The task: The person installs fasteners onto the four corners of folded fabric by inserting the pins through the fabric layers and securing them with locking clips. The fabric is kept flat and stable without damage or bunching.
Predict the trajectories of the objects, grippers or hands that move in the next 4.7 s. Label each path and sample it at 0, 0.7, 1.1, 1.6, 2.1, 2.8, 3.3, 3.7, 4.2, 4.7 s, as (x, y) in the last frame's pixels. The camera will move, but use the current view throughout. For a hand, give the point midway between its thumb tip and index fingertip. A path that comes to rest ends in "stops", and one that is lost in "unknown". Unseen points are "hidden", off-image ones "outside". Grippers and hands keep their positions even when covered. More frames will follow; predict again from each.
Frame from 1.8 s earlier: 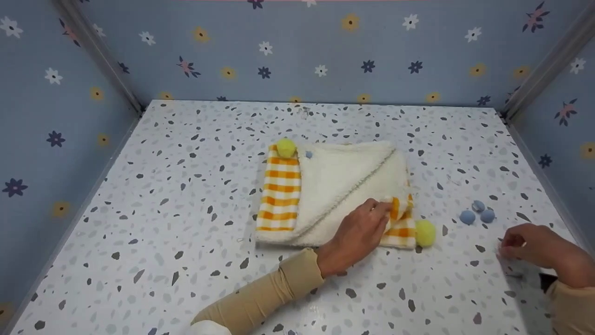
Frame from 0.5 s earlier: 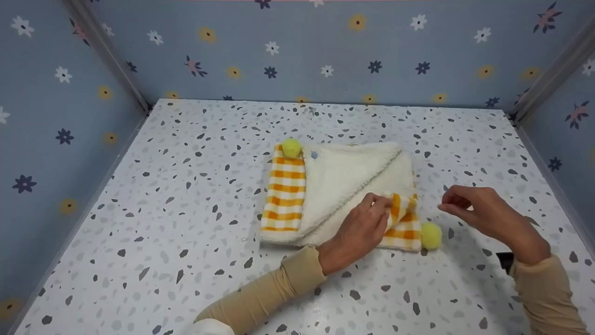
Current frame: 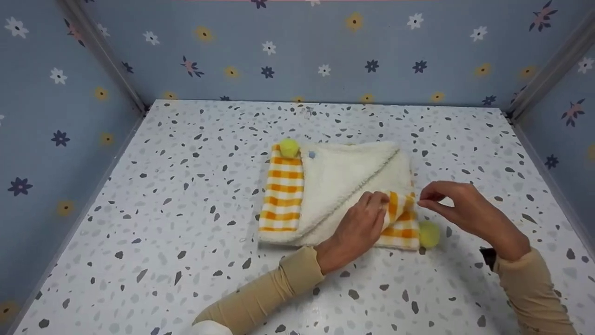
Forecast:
small blue fastener pin: (419, 202) (399, 211) (391, 214) hidden hidden hidden hidden hidden hidden hidden
right hand: (414, 201) (395, 211) (387, 213) (381, 200) (386, 208) (385, 210) (387, 208) (387, 212) (400, 207) (421, 199)

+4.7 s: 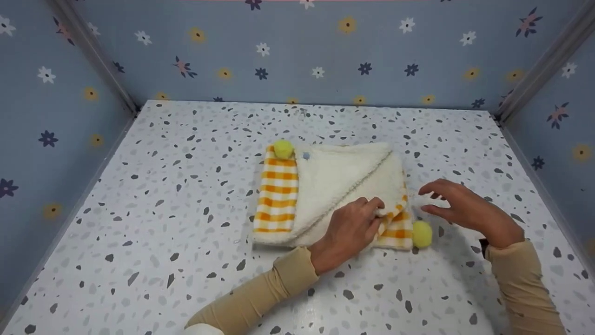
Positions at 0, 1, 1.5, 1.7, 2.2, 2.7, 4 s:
round blue locking clip: (463, 217) (463, 217) (459, 220) (455, 216) (445, 204) (431, 198) (400, 191)
right hand: (413, 199) (453, 203) (450, 214) (443, 211) (430, 204) (418, 199) (391, 190)

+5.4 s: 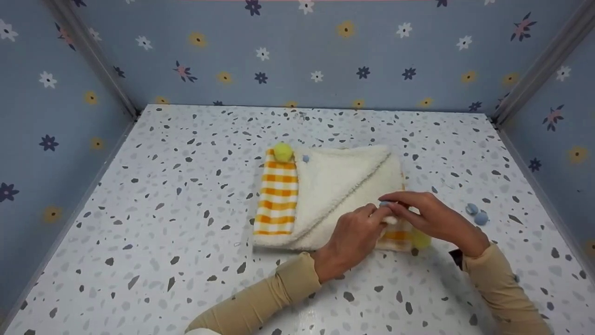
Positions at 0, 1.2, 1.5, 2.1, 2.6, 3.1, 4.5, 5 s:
round blue locking clip: (385, 204) (381, 206) (383, 201) (370, 184) (356, 169) (340, 156) (312, 148) (311, 149)
left hand: (382, 212) (372, 203) (375, 214) (361, 195) (345, 180) (327, 171) (304, 172) (306, 170)
right hand: (379, 202) (385, 216) (387, 207) (379, 193) (366, 180) (350, 165) (317, 153) (319, 154)

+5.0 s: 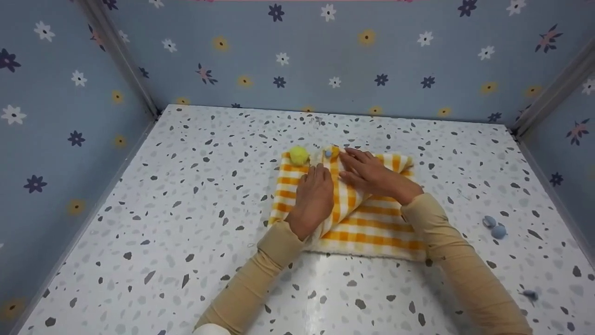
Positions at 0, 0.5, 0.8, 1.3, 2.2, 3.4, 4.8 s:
left hand: (322, 174) (338, 176) (355, 185) (378, 206) (383, 243) (384, 229) (381, 219)
right hand: (335, 159) (348, 167) (359, 175) (383, 190) (420, 208) (462, 215) (512, 294)

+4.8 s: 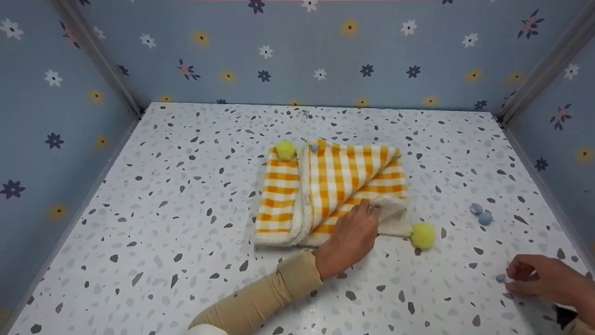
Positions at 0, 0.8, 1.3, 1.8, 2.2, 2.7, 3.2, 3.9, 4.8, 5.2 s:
small blue fastener pin: (502, 278) (501, 284) (493, 288) (486, 277) (485, 258) (455, 231) (427, 216) (403, 204) (388, 204) (384, 204)
left hand: (369, 210) (369, 211) (369, 212) (369, 212) (370, 210) (370, 205) (369, 201) (370, 189) (368, 187) (373, 191)
right hand: (498, 279) (500, 284) (483, 286) (480, 272) (475, 255) (447, 231) (422, 217) (397, 207) (385, 208) (381, 205)

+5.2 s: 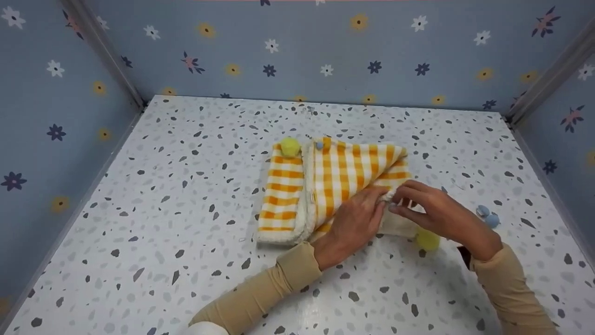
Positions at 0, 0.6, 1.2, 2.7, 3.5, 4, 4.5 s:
round blue locking clip: (491, 221) (491, 221) (491, 221) hidden (489, 219) (481, 208) (461, 197)
left hand: (380, 192) (378, 195) (380, 198) (376, 200) (379, 202) stops
right hand: (387, 205) (383, 204) (382, 203) (443, 205) (472, 209) (466, 204) (445, 193)

